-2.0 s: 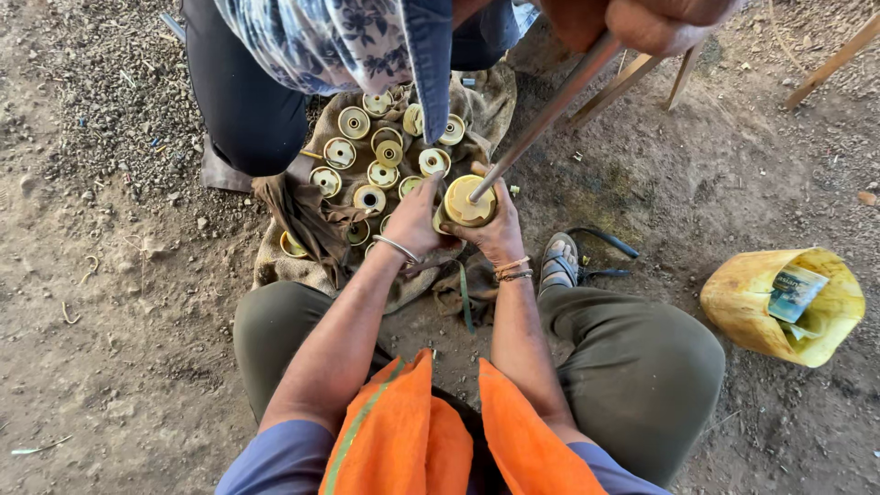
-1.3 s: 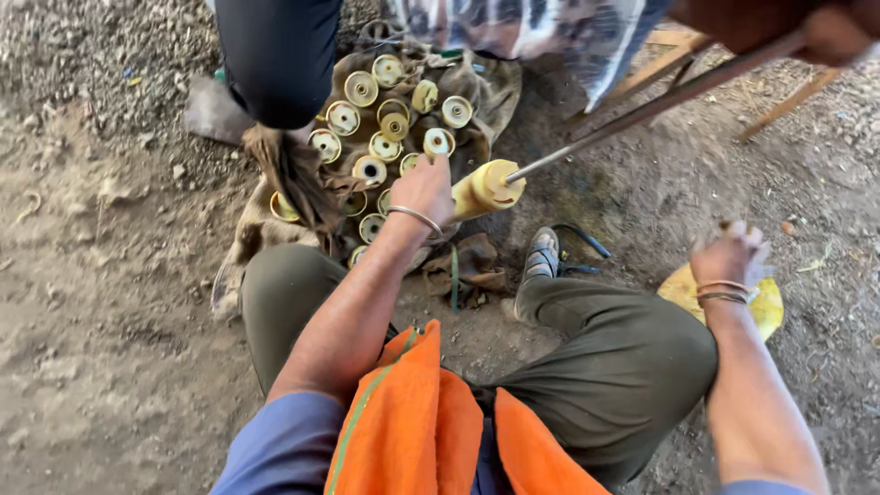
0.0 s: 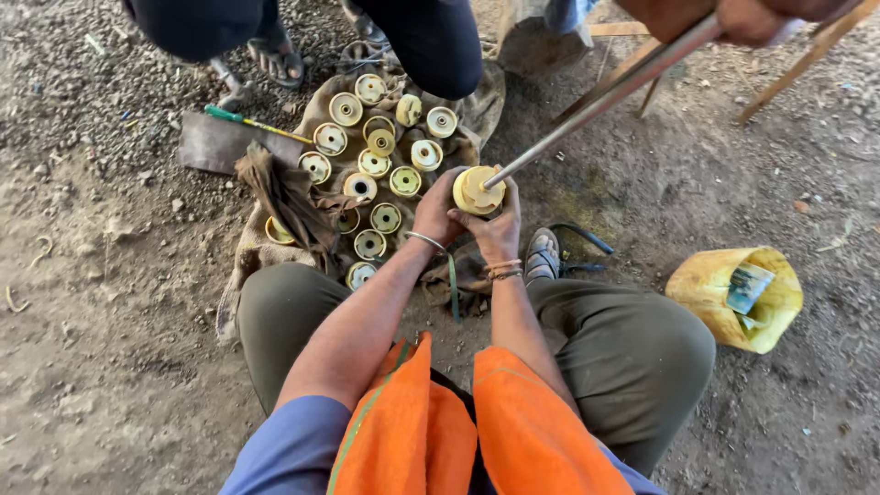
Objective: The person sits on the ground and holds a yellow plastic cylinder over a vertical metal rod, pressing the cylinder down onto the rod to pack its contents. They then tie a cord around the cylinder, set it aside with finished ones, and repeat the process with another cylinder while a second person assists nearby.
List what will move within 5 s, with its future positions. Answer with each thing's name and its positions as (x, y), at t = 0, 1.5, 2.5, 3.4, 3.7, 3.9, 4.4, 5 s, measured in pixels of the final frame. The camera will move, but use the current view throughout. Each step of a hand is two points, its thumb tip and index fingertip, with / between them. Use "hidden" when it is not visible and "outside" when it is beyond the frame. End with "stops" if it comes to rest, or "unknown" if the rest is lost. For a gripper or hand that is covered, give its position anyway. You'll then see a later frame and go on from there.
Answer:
yellow plastic cylinder stack with metal rod: (478, 191) (468, 192) (474, 180) (473, 189) (473, 188) (474, 189) (468, 192) (453, 199)
left hand: (476, 207)/(468, 169) (469, 203)/(461, 175) (482, 208)/(461, 158) (486, 216)/(475, 168) (484, 215)/(470, 166) (485, 220)/(473, 171) (475, 219)/(461, 173) (452, 212)/(450, 185)
right hand: (447, 215)/(492, 169) (440, 212)/(488, 165) (447, 197)/(477, 156) (453, 200)/(472, 164) (452, 194)/(477, 170) (454, 198)/(475, 165) (463, 224)/(487, 160) (447, 229)/(462, 170)

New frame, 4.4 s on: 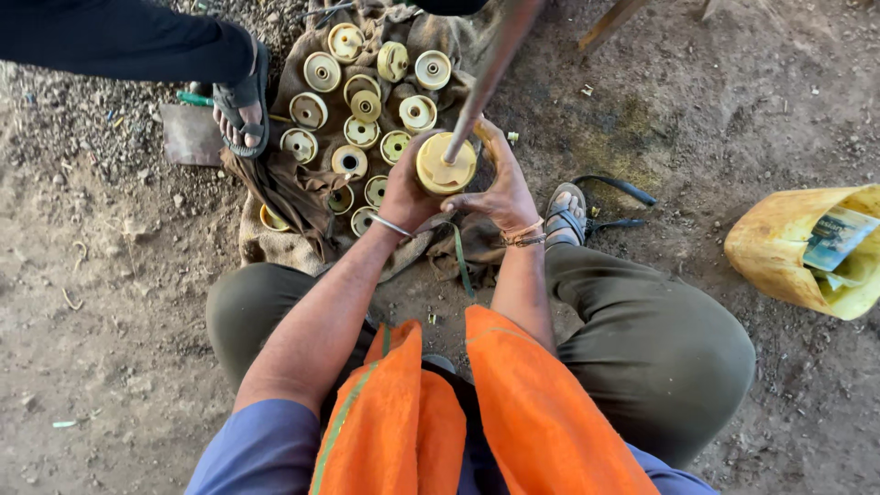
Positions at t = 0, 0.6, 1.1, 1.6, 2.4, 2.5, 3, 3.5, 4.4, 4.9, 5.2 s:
left hand: (462, 193)/(440, 139) (442, 183)/(438, 149) (451, 177)/(441, 145) (460, 187)/(440, 143) (457, 186)/(443, 145) (456, 179)/(447, 140) (460, 185)/(450, 146) (447, 181)/(445, 144) (441, 179)/(439, 146) (441, 179)/(445, 143) (452, 193)/(431, 126)
right hand: (437, 207)/(463, 123) (426, 210)/(439, 135) (422, 203)/(453, 145) (426, 192)/(453, 145) (415, 187)/(450, 133) (416, 185)/(453, 131) (423, 196)/(444, 144) (421, 188)/(463, 129) (412, 186)/(446, 133) (404, 191)/(449, 122) (401, 187)/(439, 128)

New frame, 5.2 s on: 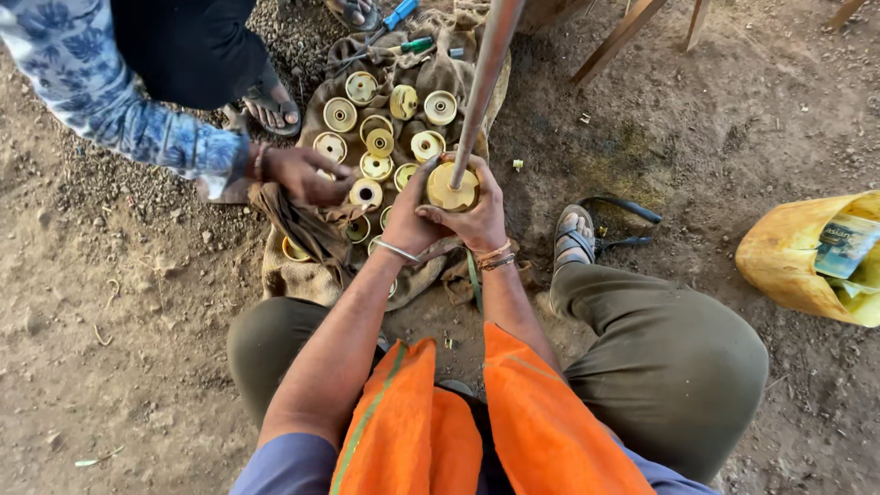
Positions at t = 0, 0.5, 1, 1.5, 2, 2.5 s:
yellow plastic cylinder stack with metal rod: (451, 187) (445, 179) (447, 189) (437, 179) (432, 186) (433, 189)
left hand: (464, 216)/(442, 157) (465, 200)/(441, 160) (462, 213)/(445, 165) (387, 138)/(379, 80) outside/(400, 4) outside/(401, 18)
right hand: (417, 211)/(450, 157) (413, 192)/(445, 146) (424, 198)/(446, 155) (412, 193)/(438, 143) (404, 197)/(431, 159) (402, 190)/(434, 160)

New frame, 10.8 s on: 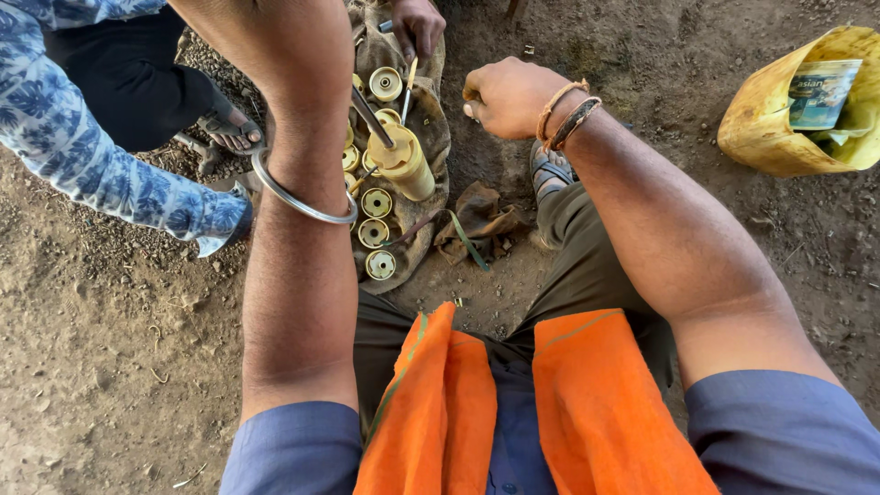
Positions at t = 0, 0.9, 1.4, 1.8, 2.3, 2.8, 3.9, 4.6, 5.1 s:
flat dark metal blade: hidden hidden hidden hidden hidden (387, 44) (379, 123) (422, 124) (420, 129)
right hand: (469, 110)/(473, 96) (473, 108)/(475, 93) (474, 111)/(480, 90) (472, 110)/(481, 88) (464, 75)/(479, 71) (424, 36)/(457, 56) (404, 98)/(413, 84) (432, 122)/(426, 118) (424, 130)/(421, 120)

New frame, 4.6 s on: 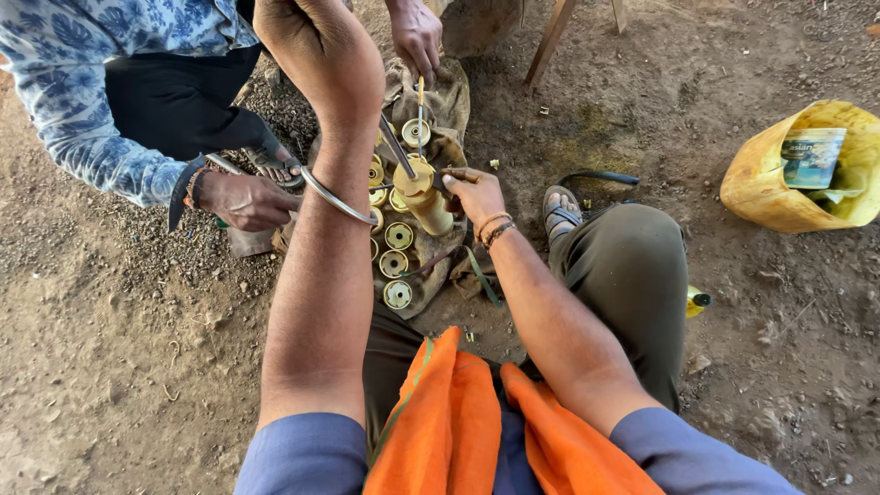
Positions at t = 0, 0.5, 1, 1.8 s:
left hand: outside/(330, 18) outside/(322, 19) outside/(311, 35) outside

